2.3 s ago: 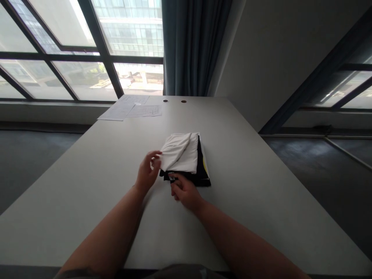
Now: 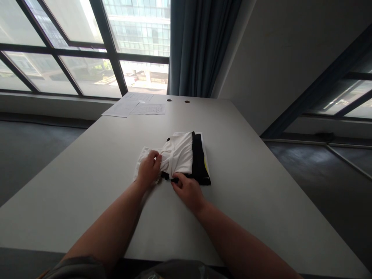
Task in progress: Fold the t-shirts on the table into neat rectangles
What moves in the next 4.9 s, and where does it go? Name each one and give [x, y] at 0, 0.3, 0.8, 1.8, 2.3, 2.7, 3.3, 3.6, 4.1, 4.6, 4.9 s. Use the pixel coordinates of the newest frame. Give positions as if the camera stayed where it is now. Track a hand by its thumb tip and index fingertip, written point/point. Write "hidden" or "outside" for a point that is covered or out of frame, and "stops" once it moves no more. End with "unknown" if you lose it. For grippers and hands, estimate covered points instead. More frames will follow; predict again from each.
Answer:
thin white t-shirt: [170, 157] [170, 154] [170, 157] [170, 161] [170, 166] [168, 167] [145, 154] [130, 142] [126, 129] [118, 128] [118, 128]
plain black t-shirt: [195, 158] [195, 158] [195, 158] [195, 158] [195, 158] [195, 158] [195, 158] [195, 158] [195, 158] [195, 158] [183, 153]
left hand: [159, 156]/[159, 158] [160, 159]/[160, 160] [164, 161]/[163, 166] [165, 161]/[163, 147] [147, 150]/[148, 151] unknown
right hand: [173, 183]/[172, 179] [169, 190]/[163, 187] [175, 184]/[174, 164] [184, 176]/[181, 167] [188, 175]/[188, 170] [205, 164]/[207, 165] [207, 160]/[210, 156] [203, 162]/[207, 156] [188, 169]/[188, 163] [195, 167]/[191, 162] [197, 169]/[191, 159]

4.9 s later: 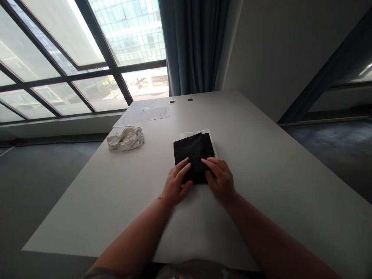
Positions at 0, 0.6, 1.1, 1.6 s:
plain black t-shirt: [191, 154] [184, 156] [187, 160] [183, 161]
left hand: [188, 177]/[189, 160] [150, 163]/[147, 150] [180, 175]/[181, 173] [177, 171]/[180, 169]
right hand: [207, 170]/[200, 160] [219, 159]/[222, 158] [210, 175]/[203, 168] [198, 178]/[194, 179]

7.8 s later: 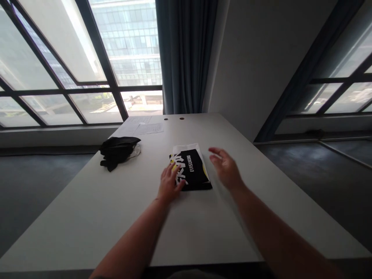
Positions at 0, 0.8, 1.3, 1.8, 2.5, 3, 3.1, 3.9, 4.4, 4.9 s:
black t-shirt with yellow and white print: [190, 169] [180, 169] [168, 171] [175, 172] [173, 175] [166, 181] [166, 183] [119, 126] [122, 144] [122, 144]
large white t-shirt: [186, 147] [186, 147] [186, 147] [186, 147] [186, 147] [186, 147] [186, 147] [186, 147] [186, 147] [186, 164]
left hand: [180, 179]/[178, 166] [158, 167]/[159, 168] [175, 178]/[178, 168] [185, 196]/[189, 194] [179, 182]/[183, 177] [157, 162]/[157, 161] [163, 171]/[160, 164] [118, 122]/[113, 116] [147, 169]/[145, 163] [174, 173]/[174, 167]
right hand: [209, 162]/[208, 158] [193, 181]/[190, 177] [202, 176]/[203, 177] [221, 170]/[223, 170] [216, 169]/[215, 171] [212, 170]/[210, 175] [211, 170]/[209, 176] [208, 169]/[207, 175] [199, 179]/[200, 173] [180, 202]/[172, 201]

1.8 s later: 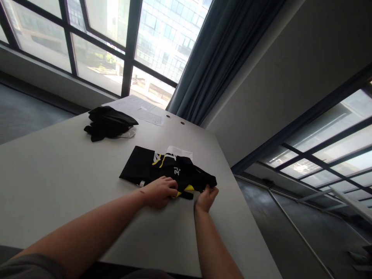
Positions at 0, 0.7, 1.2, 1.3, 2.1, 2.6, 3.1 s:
black t-shirt with yellow and white print: [167, 170] [164, 172] [157, 176] [155, 177] [134, 99] [124, 118] [124, 118]
large white t-shirt: [180, 152] [180, 152] [180, 152] [180, 152] [180, 152] [180, 152] [182, 167]
left hand: [169, 197]/[174, 197] [168, 182]/[174, 178] [155, 153]/[153, 152] [157, 164]/[155, 157] [134, 95]/[131, 85] [137, 155]/[137, 147] [168, 171]/[166, 164]
right hand: [207, 185]/[209, 185] [205, 182]/[202, 183] [201, 182]/[196, 186] [200, 182]/[196, 186] [198, 180]/[194, 185] [186, 186]/[188, 180] [163, 201]/[155, 198]

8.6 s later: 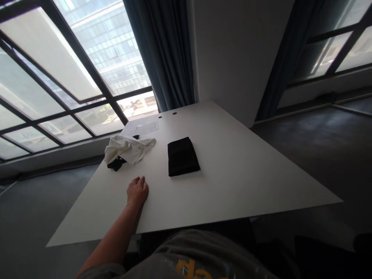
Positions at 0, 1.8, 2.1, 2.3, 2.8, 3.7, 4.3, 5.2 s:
black t-shirt with pink lettering: [183, 157] [183, 157] [183, 157] [183, 157] [183, 157] [175, 158] [177, 156] [169, 161]
left hand: [144, 182]/[143, 176] [146, 185]/[145, 177] [145, 184]/[144, 177] [146, 184]/[145, 177] [159, 182]/[160, 174] [144, 167]/[145, 166] [130, 168]/[129, 167] [159, 167]/[159, 165]

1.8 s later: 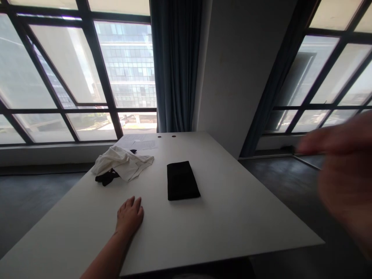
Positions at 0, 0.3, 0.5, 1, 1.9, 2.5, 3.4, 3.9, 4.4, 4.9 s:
black t-shirt with pink lettering: [183, 181] [183, 181] [183, 181] [183, 181] [174, 181] [176, 179] [167, 183] [168, 188] [167, 188] [169, 193]
left hand: [140, 209]/[139, 199] [139, 208]/[139, 199] [140, 208]/[139, 199] [158, 207]/[159, 197] [143, 187]/[145, 185] [126, 185]/[125, 184] [159, 189]/[158, 186] [178, 204]/[172, 214] [179, 209]/[184, 202] [182, 208]/[186, 205]

